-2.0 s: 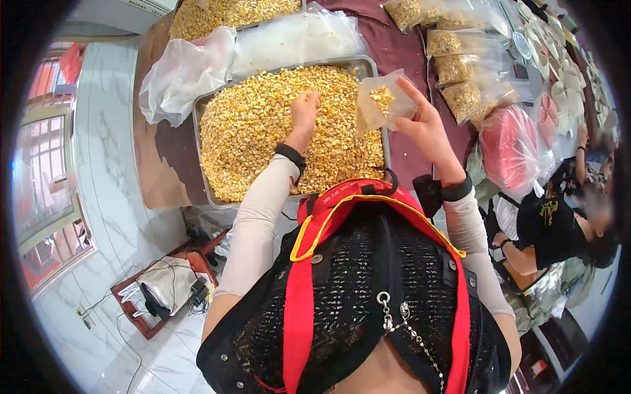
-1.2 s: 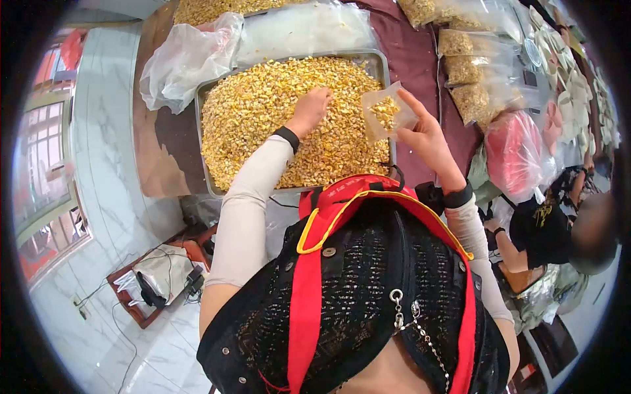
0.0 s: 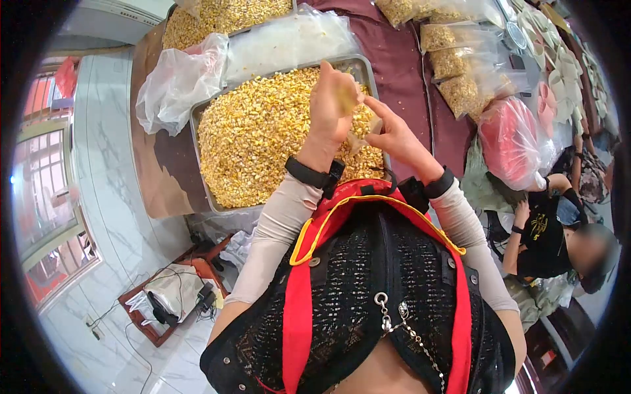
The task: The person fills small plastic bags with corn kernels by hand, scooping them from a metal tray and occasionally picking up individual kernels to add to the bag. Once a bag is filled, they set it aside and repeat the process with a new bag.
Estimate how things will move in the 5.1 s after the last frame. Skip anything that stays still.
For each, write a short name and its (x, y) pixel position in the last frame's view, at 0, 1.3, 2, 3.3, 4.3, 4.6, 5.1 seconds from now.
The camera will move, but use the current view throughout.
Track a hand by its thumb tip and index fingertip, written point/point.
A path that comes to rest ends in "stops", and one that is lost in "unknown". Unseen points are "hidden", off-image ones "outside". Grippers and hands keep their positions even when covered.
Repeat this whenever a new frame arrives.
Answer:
small clear plastic bag of corn kernels: (362, 126) (394, 103) (370, 107) (364, 116) (390, 96) (390, 103) (365, 106)
left hand: (323, 66)/(341, 79) (354, 118)/(352, 111) (294, 100)/(305, 98) (337, 68)/(350, 92) (346, 125)/(346, 123) (337, 126)/(338, 123) (295, 94)/(302, 92)
right hand: (373, 137)/(366, 96) (412, 121)/(415, 80) (385, 126)/(384, 86) (370, 125)/(366, 84) (404, 112)/(411, 74) (407, 122)/(411, 86) (381, 121)/(383, 83)

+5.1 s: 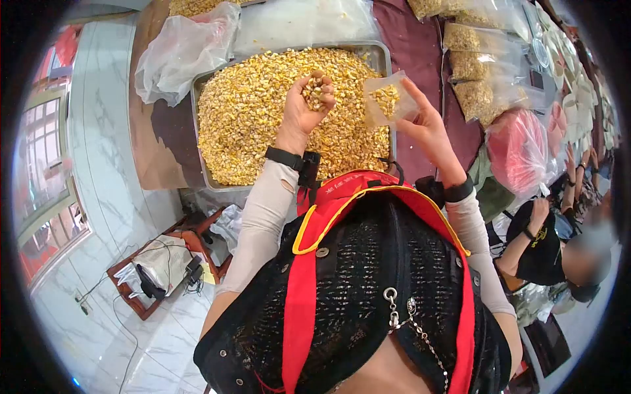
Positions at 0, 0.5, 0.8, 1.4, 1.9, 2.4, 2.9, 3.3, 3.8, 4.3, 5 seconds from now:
small clear plastic bag of corn kernels: (385, 100) (377, 108) (382, 106) (400, 92) (407, 85) (393, 91) (367, 101) (373, 108) (373, 110) (408, 96) (390, 100)
left hand: (309, 76)/(318, 75) (347, 50)/(362, 60) (372, 53)/(381, 72) (338, 58)/(339, 64) (356, 103)/(357, 99) (331, 84)/(334, 90) (303, 76)/(314, 76) (339, 63)/(354, 65) (323, 50)/(343, 80) (357, 99)/(351, 101) (299, 70)/(307, 75)
right hand: (400, 119)/(407, 79) (389, 122)/(391, 82) (390, 123)/(391, 82) (416, 114)/(425, 74) (420, 104)/(429, 68) (407, 114)/(412, 75) (381, 120)/(381, 79) (379, 123)/(380, 79) (380, 128)/(383, 79) (419, 115)/(432, 74) (403, 122)/(411, 79)

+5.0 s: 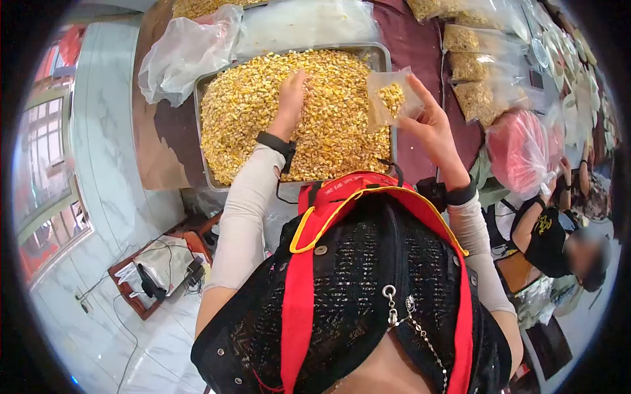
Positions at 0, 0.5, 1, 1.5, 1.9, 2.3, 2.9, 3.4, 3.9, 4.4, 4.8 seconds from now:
small clear plastic bag of corn kernels: (389, 99) (378, 109) (376, 114) (378, 113) (405, 101) (418, 108) (397, 108) (377, 113) (373, 116) (374, 118) (384, 113)
left hand: (300, 71)/(308, 76) (288, 68)/(299, 68) (343, 50)/(360, 78) (340, 48)/(356, 75) (329, 67)/(335, 69) (361, 104)/(361, 103) (308, 80)/(314, 85) (292, 72)/(302, 65) (316, 55)/(330, 58) (356, 60)/(365, 84) (312, 56)/(324, 64)
right hand: (402, 121)/(409, 79) (389, 131)/(394, 88) (385, 131)/(391, 87) (385, 134)/(391, 89) (413, 122)/(429, 80) (430, 135)/(443, 93) (408, 133)/(415, 90) (390, 136)/(395, 93) (385, 138)/(388, 92) (385, 138)/(386, 90) (395, 137)/(402, 93)

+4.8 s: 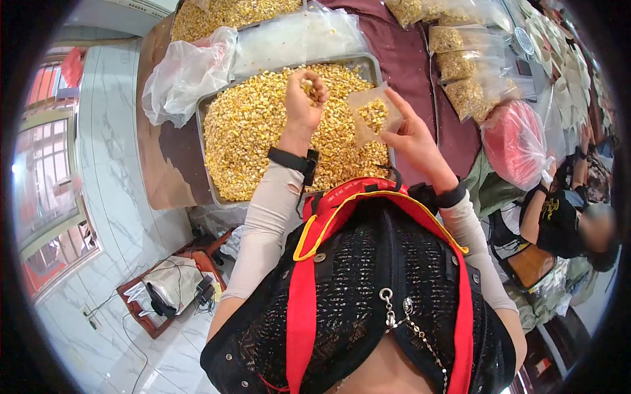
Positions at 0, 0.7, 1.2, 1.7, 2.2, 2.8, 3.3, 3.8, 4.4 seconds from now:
small clear plastic bag of corn kernels: (373, 115) (397, 112) (381, 113) (371, 122) (374, 126) (388, 114) (414, 107) (392, 109) (366, 122)
left hand: (302, 69)/(313, 76) (352, 134)/(352, 132) (307, 90)/(317, 90) (312, 66)/(330, 70) (353, 67)/(363, 96) (321, 72)/(327, 84) (359, 137)/(359, 133) (302, 87)/(310, 90) (308, 67)/(319, 67)
right hand: (386, 137)/(388, 94) (408, 134)/(414, 94) (391, 133)/(398, 91) (383, 144)/(385, 100) (383, 146)/(383, 99) (398, 135)/(405, 93) (426, 124)/(437, 90) (400, 130)/(408, 90) (378, 143)/(379, 99)

